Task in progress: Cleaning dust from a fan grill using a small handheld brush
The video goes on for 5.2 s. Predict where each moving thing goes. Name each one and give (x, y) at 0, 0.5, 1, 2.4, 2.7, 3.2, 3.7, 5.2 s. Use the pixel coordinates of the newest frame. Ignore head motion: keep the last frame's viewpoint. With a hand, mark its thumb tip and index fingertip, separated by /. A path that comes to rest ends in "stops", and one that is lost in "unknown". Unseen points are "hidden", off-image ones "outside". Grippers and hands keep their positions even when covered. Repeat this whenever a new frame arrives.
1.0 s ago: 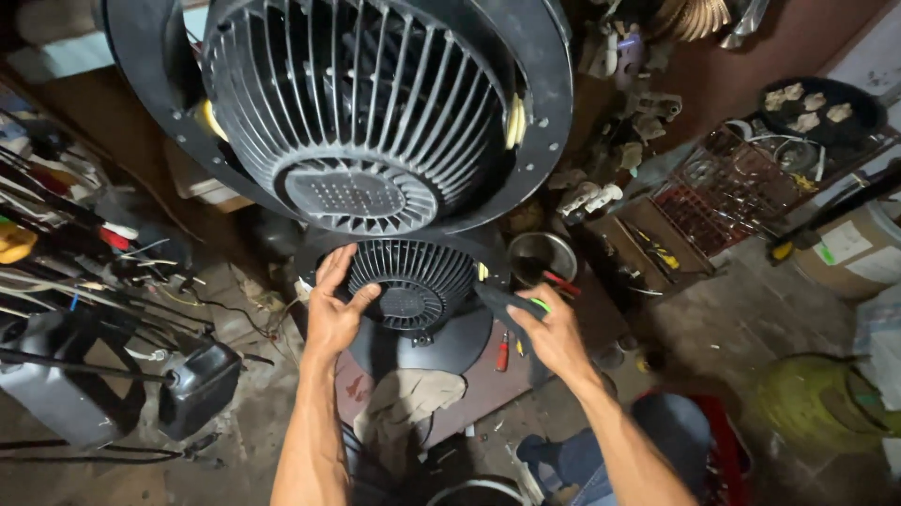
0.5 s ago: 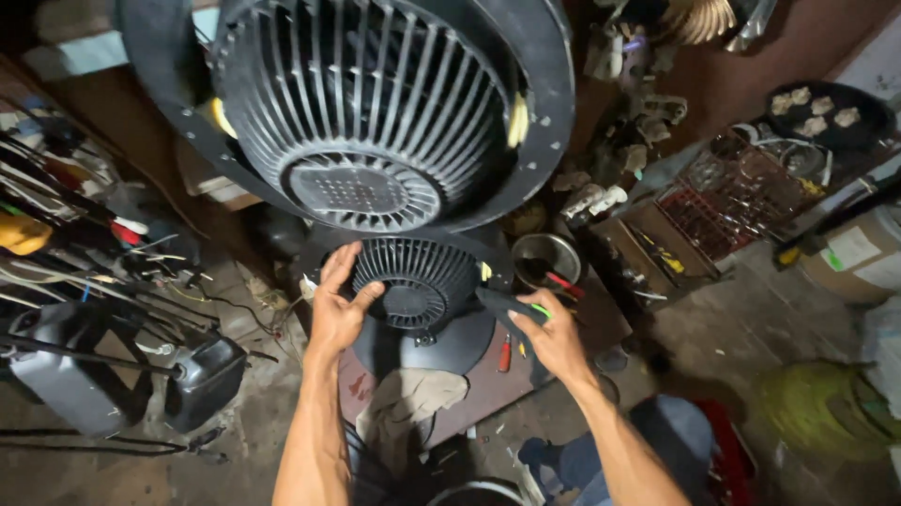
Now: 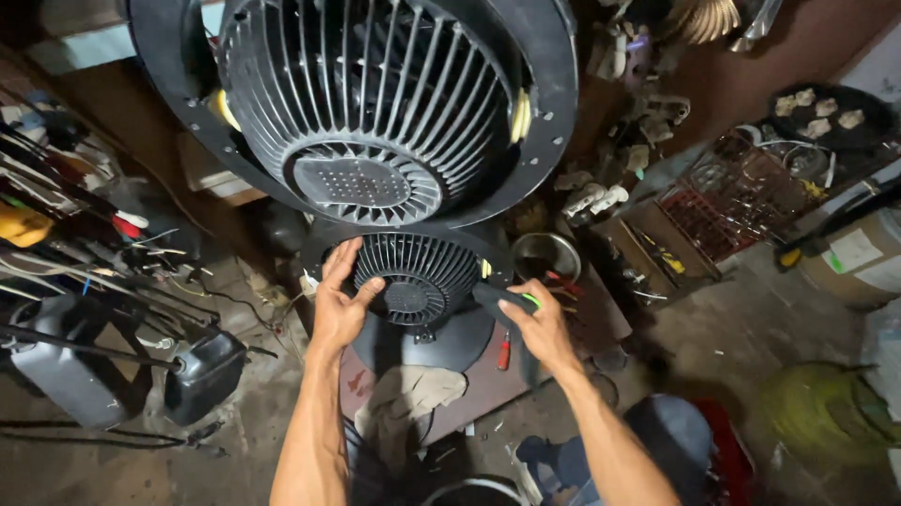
green-handled brush wrapped in dark cloth: (514, 302) (523, 296) (482, 287) (523, 353) (466, 348) (455, 332) (478, 346) (447, 366)
left hand: (385, 284)/(359, 241) (388, 282)/(362, 238) (394, 282)/(367, 239) (373, 296)/(353, 260) (357, 310)/(336, 288) (382, 256)/(330, 203) (375, 243)/(337, 209) (384, 265)/(339, 202)
right hand: (499, 309)/(505, 294) (508, 303)/(516, 288) (485, 292)/(483, 280) (515, 360)/(522, 344) (456, 355)/(464, 335) (452, 317)/(453, 326) (477, 350)/(479, 332) (440, 379)/(448, 352)

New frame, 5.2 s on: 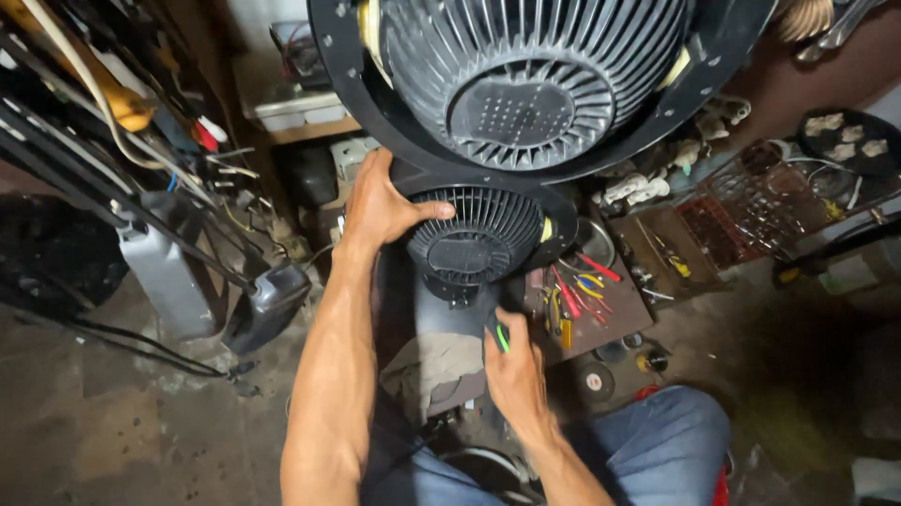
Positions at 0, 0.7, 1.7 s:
green-handled brush wrapped in dark cloth: (496, 327) (493, 309) (492, 289)
right hand: (488, 340)/(497, 314) (489, 321)/(495, 298) (490, 305)/(496, 282)

